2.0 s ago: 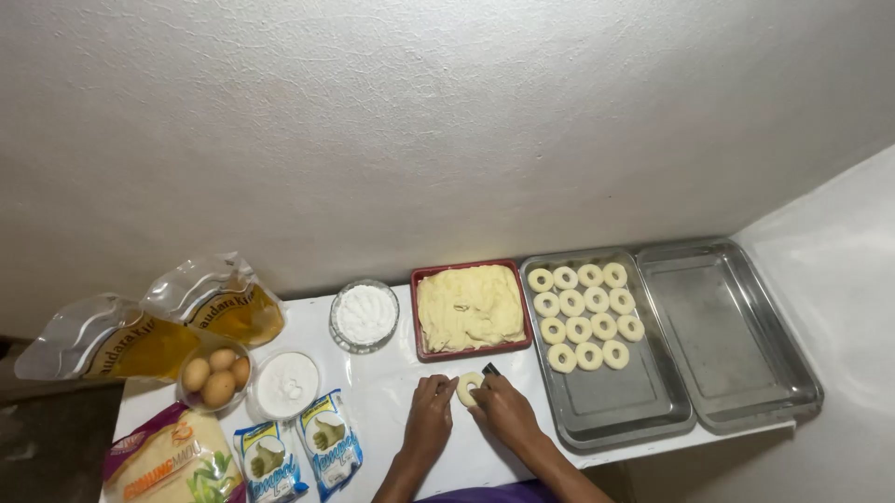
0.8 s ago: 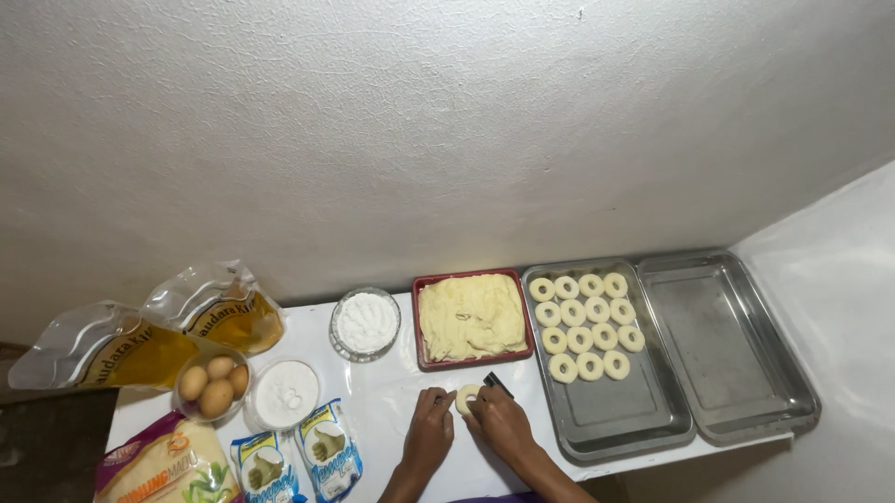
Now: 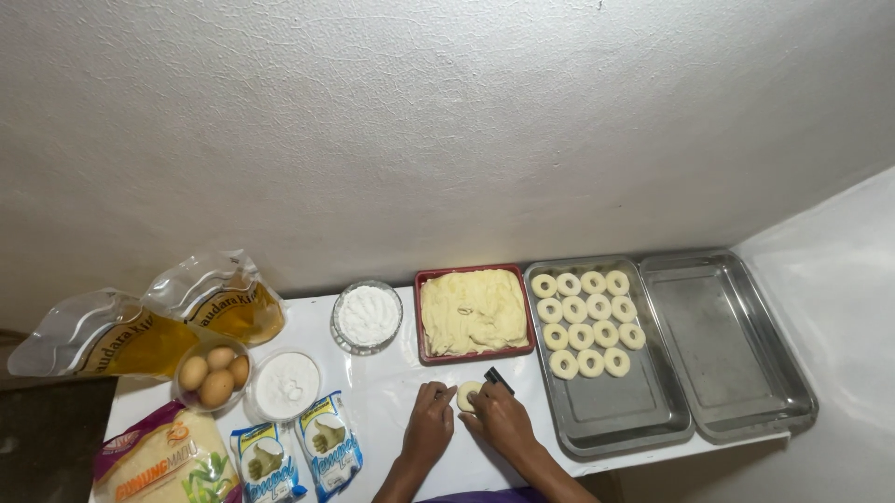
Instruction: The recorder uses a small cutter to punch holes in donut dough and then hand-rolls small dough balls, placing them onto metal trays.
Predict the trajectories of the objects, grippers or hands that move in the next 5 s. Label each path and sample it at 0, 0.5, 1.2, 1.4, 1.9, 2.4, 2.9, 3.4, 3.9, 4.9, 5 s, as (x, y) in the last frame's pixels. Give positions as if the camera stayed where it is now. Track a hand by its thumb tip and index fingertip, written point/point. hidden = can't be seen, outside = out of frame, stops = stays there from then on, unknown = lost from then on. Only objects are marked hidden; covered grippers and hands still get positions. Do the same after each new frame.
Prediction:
small black cylindrical cutter: (498, 380) (498, 380) (502, 382) (504, 379) (496, 304) (482, 328) (446, 380) (398, 370) stops
pale dough ring: (468, 395) (469, 397) (474, 395) (473, 397) (487, 396) (497, 397) (496, 397) (494, 398) (494, 393) stops
left hand: (446, 409)/(455, 389) (448, 409)/(458, 390) (467, 421)/(460, 384) (469, 418)/(462, 385) (485, 418)/(477, 388) (501, 419)/(485, 382) (453, 393)/(432, 362) (409, 386)/(383, 348) (442, 401)/(443, 379) (468, 410)/(485, 387) (467, 411)/(484, 384)
right hand: (465, 418)/(472, 404) (467, 416)/(471, 407) (502, 400)/(512, 374) (508, 395)/(514, 374) (498, 317)/(504, 300) (483, 345)/(484, 326) (452, 395)/(459, 381) (501, 401)/(503, 392) (497, 414)/(497, 402) (494, 410)/(498, 394) (493, 410)/(497, 394)

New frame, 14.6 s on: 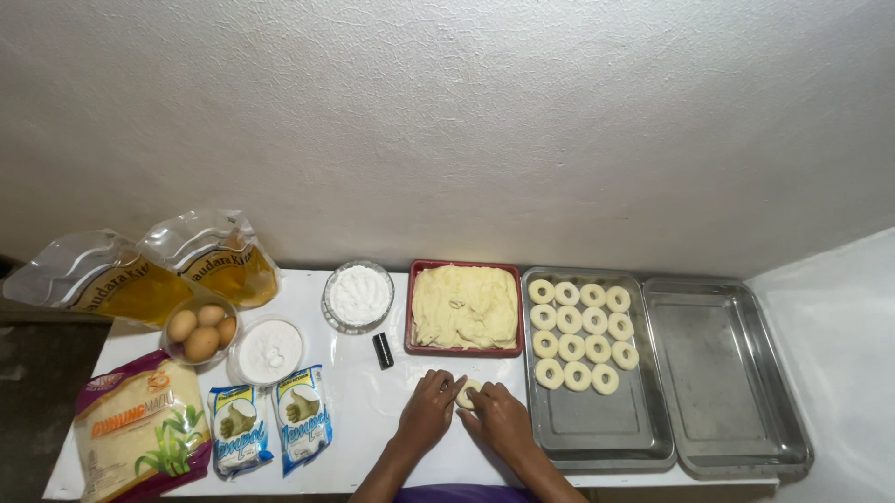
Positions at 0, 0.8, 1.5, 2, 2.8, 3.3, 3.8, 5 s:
left hand: (453, 401)/(466, 378) (451, 404)/(465, 378) (449, 405)/(464, 376) (449, 401)/(460, 376) (468, 417)/(464, 376) (465, 413)/(464, 378) (460, 412)/(463, 376) (467, 412)/(461, 366)
right hand: (464, 413)/(470, 396) (465, 409)/(467, 400) (468, 409)/(469, 400) (493, 392)/(493, 383) (473, 402)/(466, 380) (482, 403)/(476, 381) (472, 414)/(470, 395) (471, 399)/(468, 374)

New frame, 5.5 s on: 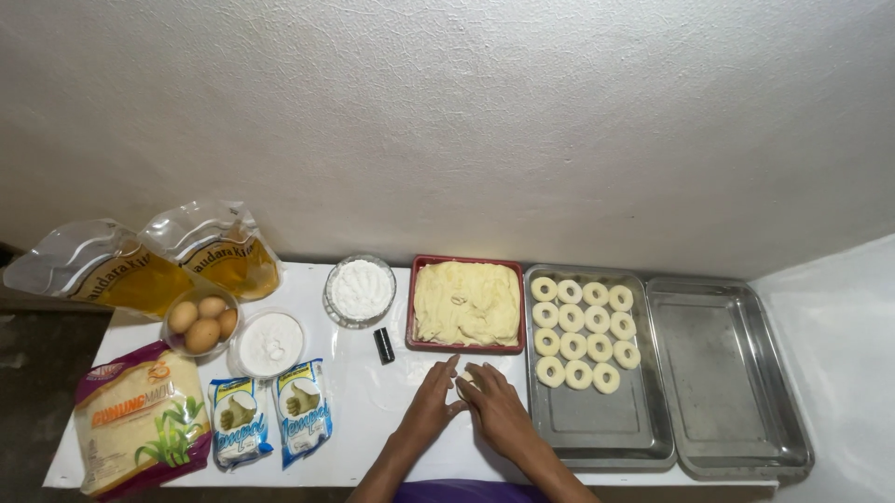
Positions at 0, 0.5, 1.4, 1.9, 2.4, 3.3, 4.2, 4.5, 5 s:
left hand: (466, 408)/(460, 355) (465, 407)/(462, 362) (467, 408)/(466, 371) (461, 403)/(466, 373) (458, 399)/(462, 373) (450, 390)/(459, 371) stops

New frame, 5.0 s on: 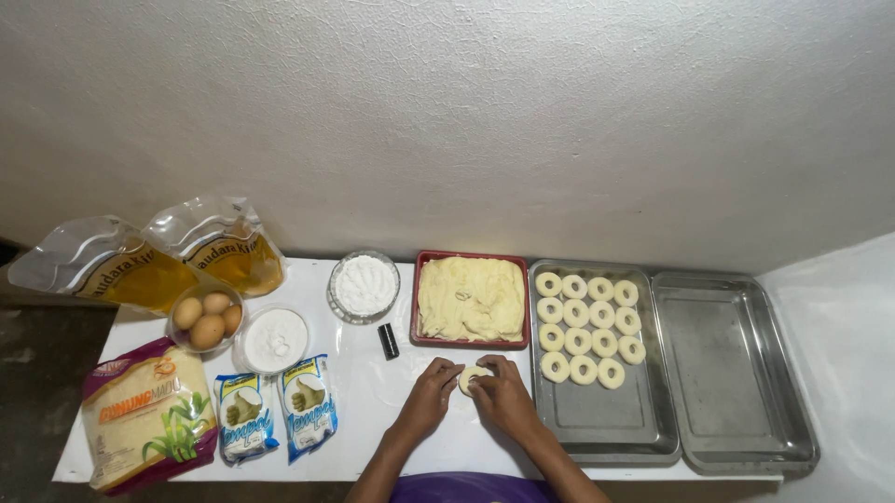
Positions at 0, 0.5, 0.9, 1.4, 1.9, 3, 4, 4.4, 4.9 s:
left hand: (456, 383)/(464, 367) (455, 381)/(464, 367) (445, 382)/(462, 365) (446, 383)/(463, 366) (454, 380)/(463, 366) (471, 402)/(469, 364) (471, 404)/(468, 368) (463, 397)/(466, 369) (471, 408)/(471, 364)
right hand: (472, 390)/(473, 382) (468, 390)/(474, 378) (466, 398)/(473, 382) (466, 392)/(472, 374) (479, 383)/(477, 376) (484, 404)/(489, 372) (480, 414)/(491, 373) (477, 416)/(483, 376) (480, 408)/(479, 386)

